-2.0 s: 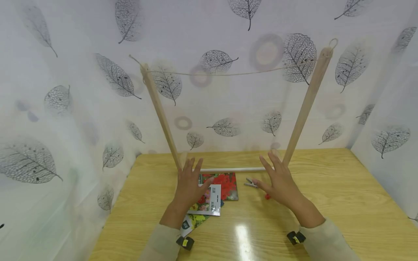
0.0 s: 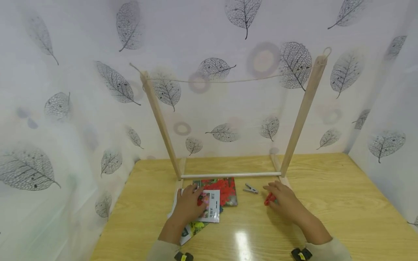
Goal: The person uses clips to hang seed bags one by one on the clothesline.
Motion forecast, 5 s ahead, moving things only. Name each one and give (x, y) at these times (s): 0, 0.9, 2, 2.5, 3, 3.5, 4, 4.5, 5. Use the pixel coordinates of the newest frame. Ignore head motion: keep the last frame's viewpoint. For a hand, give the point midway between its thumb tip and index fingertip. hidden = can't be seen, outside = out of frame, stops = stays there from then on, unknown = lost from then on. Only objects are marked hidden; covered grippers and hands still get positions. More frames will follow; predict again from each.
white seed packet with multicolored flowers: (204, 205) (203, 205) (202, 206) (202, 206) (201, 205) (199, 202) (198, 200) (198, 198) (198, 196)
red clip: (269, 199) (269, 201) (267, 202) (267, 202) (268, 203) (268, 200) (266, 190) stops
left hand: (204, 195) (201, 197) (201, 197) (200, 196) (198, 194) (196, 189) (193, 186) (191, 183) (188, 182)
right hand: (266, 195) (268, 201) (269, 204) (269, 206) (270, 206) (270, 202) (269, 193) (269, 190) (271, 187)

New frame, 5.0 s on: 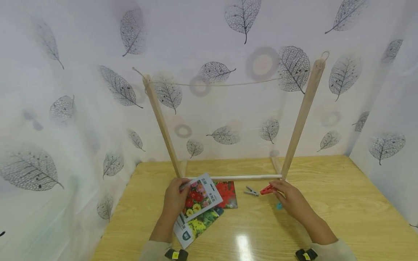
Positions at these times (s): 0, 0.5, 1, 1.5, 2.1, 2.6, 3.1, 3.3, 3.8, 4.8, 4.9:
white seed packet with multicolored flowers: (199, 197) (199, 195) (200, 191) (202, 188) (203, 183) (202, 180) (202, 178) (201, 177) (200, 176) stops
red clip: (268, 190) (268, 187) (266, 187) (266, 187) (269, 184) (271, 182) (272, 180) (273, 179) (272, 176) (269, 170) (268, 170)
left hand: (189, 184) (188, 181) (187, 180) (187, 179) (188, 178) (186, 176) (186, 175) (185, 173) (184, 172) stops
right hand: (271, 188) (270, 190) (270, 191) (271, 190) (273, 186) (273, 184) (274, 180) (274, 179) (272, 177) (269, 170) (268, 170)

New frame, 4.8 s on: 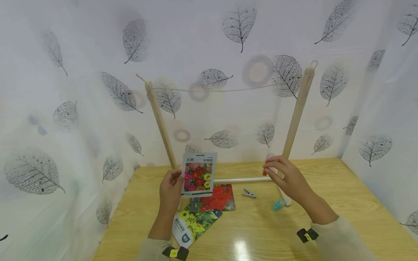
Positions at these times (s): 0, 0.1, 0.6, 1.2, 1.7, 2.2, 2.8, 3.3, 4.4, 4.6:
white seed packet with multicolored flowers: (199, 175) (199, 175) (197, 174) (198, 174) (197, 174) (197, 173) (197, 171) (195, 167) (192, 163) (191, 161)
red clip: (265, 172) (265, 171) (264, 168) (261, 162) (260, 158) (258, 152) (253, 146) (248, 142) (239, 135) (238, 133)
left hand: (183, 173) (183, 173) (180, 172) (181, 171) (180, 171) (180, 170) (180, 169) (178, 166) (174, 162) (174, 161)
right hand: (265, 172) (265, 171) (264, 168) (262, 162) (260, 158) (260, 152) (254, 146) (249, 141) (240, 133) (240, 131)

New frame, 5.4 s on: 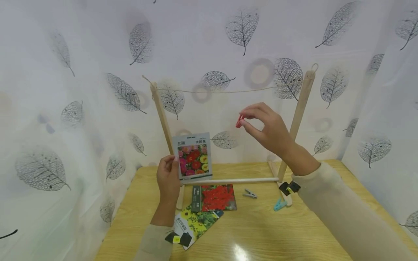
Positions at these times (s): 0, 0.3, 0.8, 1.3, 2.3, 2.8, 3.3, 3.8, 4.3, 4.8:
white seed packet with multicolored flowers: (193, 157) (194, 156) (193, 152) (190, 148) (186, 140) (183, 137) (184, 134) (183, 132) stops
red clip: (240, 121) (237, 118) (230, 111) (222, 102) (206, 87) (195, 81) (191, 80) (183, 81) (179, 84) (179, 87)
left hand: (175, 157) (176, 155) (176, 151) (173, 148) (168, 141) (165, 137) (165, 134) (164, 132) stops
right hand: (241, 119) (240, 114) (233, 107) (225, 99) (209, 82) (197, 76) (191, 73) (183, 72) (177, 73) (175, 77)

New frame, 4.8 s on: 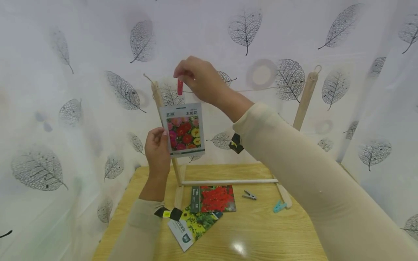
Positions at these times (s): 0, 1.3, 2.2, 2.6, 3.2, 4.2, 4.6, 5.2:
red clip: (180, 86) (181, 95) stops
left hand: (165, 130) (164, 125) (164, 125) (164, 125) (161, 127) (167, 130) (168, 132) (173, 134)
right hand: (177, 76) (176, 87) (176, 87) (176, 87) (182, 89) (198, 98) (203, 100) (212, 108)

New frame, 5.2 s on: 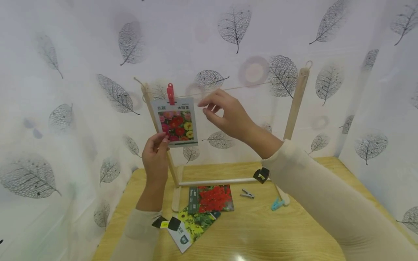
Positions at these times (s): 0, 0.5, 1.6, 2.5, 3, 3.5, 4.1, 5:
left hand: (165, 136) (169, 138) (175, 143) (180, 148) (181, 150) (183, 153) (187, 157) (190, 163)
right hand: (202, 108) (212, 116) (226, 125) (233, 135) (235, 140) (237, 145) (240, 153) (243, 161)

